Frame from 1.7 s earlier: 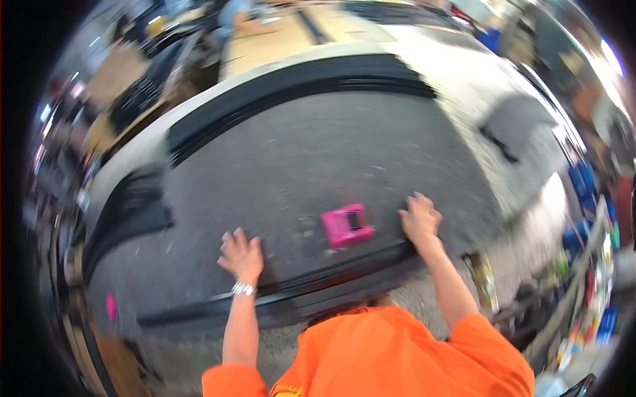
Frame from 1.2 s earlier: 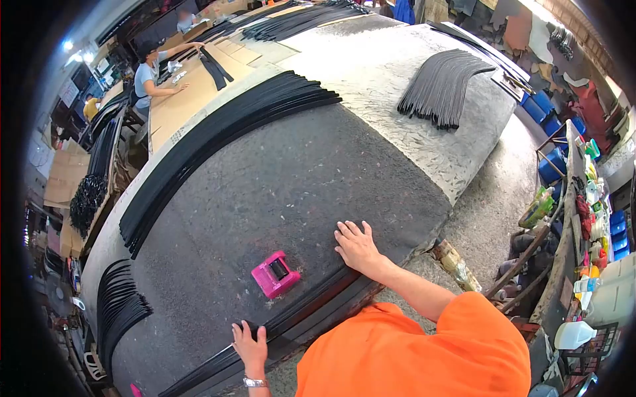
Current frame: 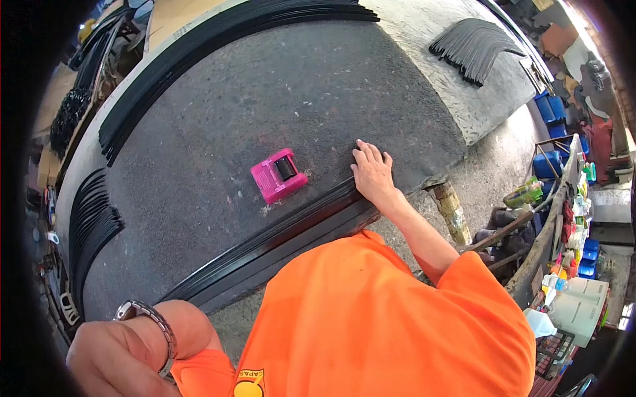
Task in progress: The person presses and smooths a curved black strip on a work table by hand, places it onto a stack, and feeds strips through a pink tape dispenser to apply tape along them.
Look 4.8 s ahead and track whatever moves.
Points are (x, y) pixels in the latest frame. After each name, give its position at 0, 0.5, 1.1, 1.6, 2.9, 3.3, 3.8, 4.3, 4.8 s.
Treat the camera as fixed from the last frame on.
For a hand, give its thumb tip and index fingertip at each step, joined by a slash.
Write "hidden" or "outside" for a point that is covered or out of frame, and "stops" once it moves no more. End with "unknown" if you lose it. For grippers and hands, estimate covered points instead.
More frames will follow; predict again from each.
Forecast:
long black leather strip: (278, 255) (278, 255) (278, 255) (278, 255) (278, 255) (278, 255) (293, 247) (297, 245) (257, 265)
right hand: (354, 167)/(356, 152) (354, 168)/(355, 152) (355, 168)/(356, 152) (354, 168)/(356, 153) (355, 168)/(356, 151) (354, 167)/(355, 152) (366, 199)/(364, 187) (371, 203)/(368, 200) (384, 160)/(385, 158)

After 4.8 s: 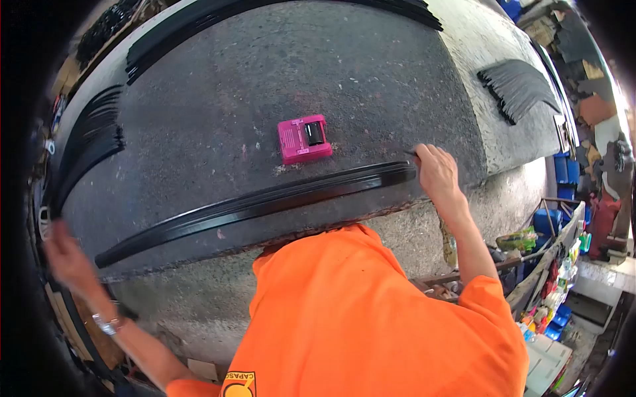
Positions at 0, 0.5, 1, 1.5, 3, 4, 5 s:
long black leather strip: (248, 226) (386, 6) outside outside (160, 179) (185, 171) (336, 122)
right hand: (417, 158)/(419, 156) (319, 114)/(316, 110) (319, 113)/(316, 111) (322, 114)/(321, 112) (250, 158)/(247, 155) (264, 148)/(262, 145) (475, 141)/(476, 138)

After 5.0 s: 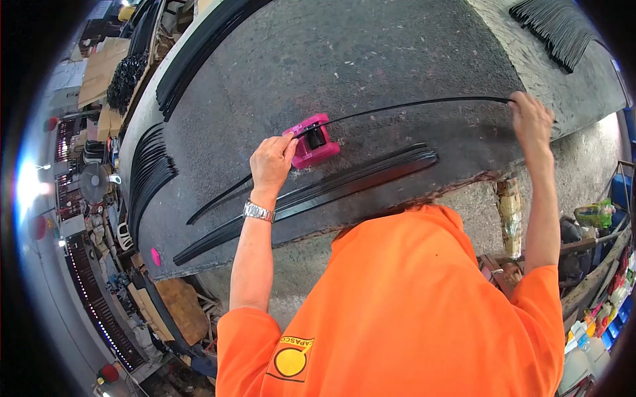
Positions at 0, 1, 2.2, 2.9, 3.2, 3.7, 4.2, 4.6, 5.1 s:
long black leather strip: (324, 123) (472, 139) (471, 94) (422, 79) (327, 79) (190, 203) (200, 214) (231, 193) (279, 154)
left hand: (296, 142)/(291, 136) (304, 134)/(299, 132) (301, 121)/(295, 118) (273, 102)/(280, 106) (190, 154)/(193, 154) (117, 294)/(118, 298) (131, 297)/(133, 301) (142, 282)/(143, 285) (173, 235)/(173, 237)
right hand: (513, 103)/(514, 99) (626, 220)/(628, 220) unknown

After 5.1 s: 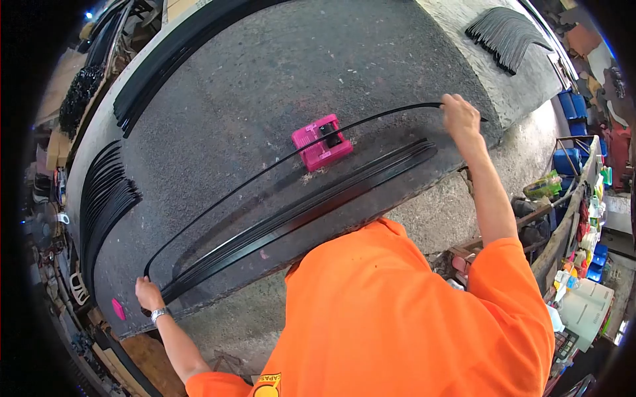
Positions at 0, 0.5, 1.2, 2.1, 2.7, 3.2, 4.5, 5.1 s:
long black leather strip: (293, 154) (373, 119) (469, 116) (500, 122) (481, 108) (465, 112) (489, 123) (494, 96)
left hand: (144, 276)/(142, 279) (194, 230)/(191, 232) (321, 142)/(320, 139) (392, 101)/(388, 100) (343, 92)/(333, 91) (304, 129)/(295, 130) (380, 123)/(378, 122) (379, 64)/(369, 62)
right hand: (444, 107)/(446, 104) (514, 115)/(517, 114) (574, 172)/(576, 172) (596, 213)/(598, 216) (611, 192)/(612, 196) (595, 170)/(596, 168) (597, 195)/(599, 198) (619, 207)/(621, 212)

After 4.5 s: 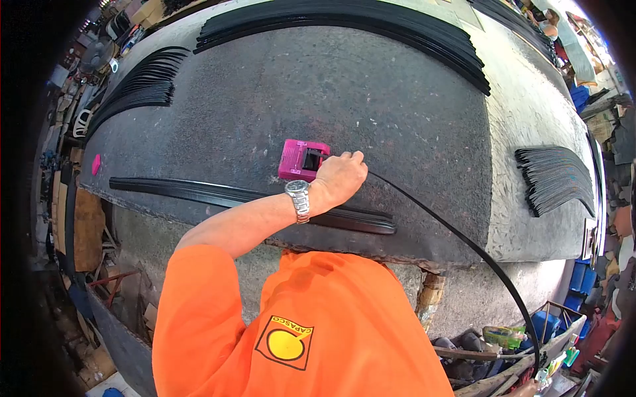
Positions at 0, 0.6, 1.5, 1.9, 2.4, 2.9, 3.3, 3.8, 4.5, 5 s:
long black leather strip: (467, 241) (482, 216) (370, 141) (301, 80) (282, 77) (256, 75) (258, 71) (257, 69) (256, 70) (247, 72)
left hand: (354, 175)/(354, 174) (374, 121)/(370, 116) (174, 73)/(167, 75) (152, 143)/(153, 142) (178, 164)/(187, 154) (219, 149)/(215, 150) (228, 139)/(230, 135) (231, 139)/(235, 133) (235, 141)/(238, 134) (225, 135)/(225, 135)
right hand: (539, 372)/(540, 375) (553, 395)/outside (572, 234)/(576, 227) (464, 146)/(465, 143) (391, 194)/(394, 181) (314, 177)/(308, 158) (248, 175)/(259, 138) (243, 166)/(257, 128) (239, 166)/(247, 130) (273, 169)/(273, 146)

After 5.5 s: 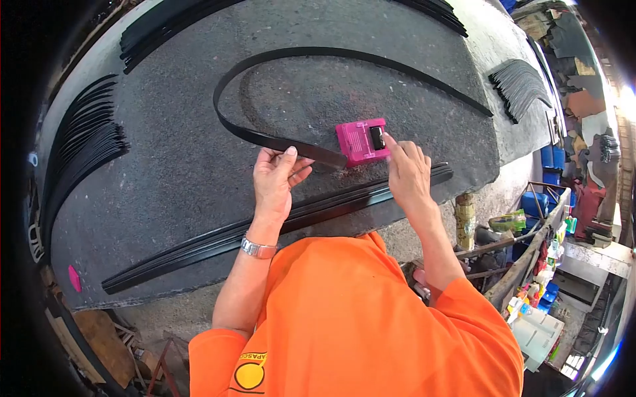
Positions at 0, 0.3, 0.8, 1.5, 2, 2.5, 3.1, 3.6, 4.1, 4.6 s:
long black leather strip: (288, 52) (297, 50) (296, 48) (299, 49) (291, 48) (292, 48) (300, 50) (298, 50) (295, 50) (309, 46)
right hand: (390, 160)/(383, 138) (350, 181)/(351, 146) (322, 177)/(320, 141) (348, 176)/(348, 146) (316, 173)/(312, 143) (315, 170)/(309, 141) (307, 192)/(309, 151) (335, 158)/(351, 119) (427, 154)/(436, 144) (336, 172)/(349, 129)

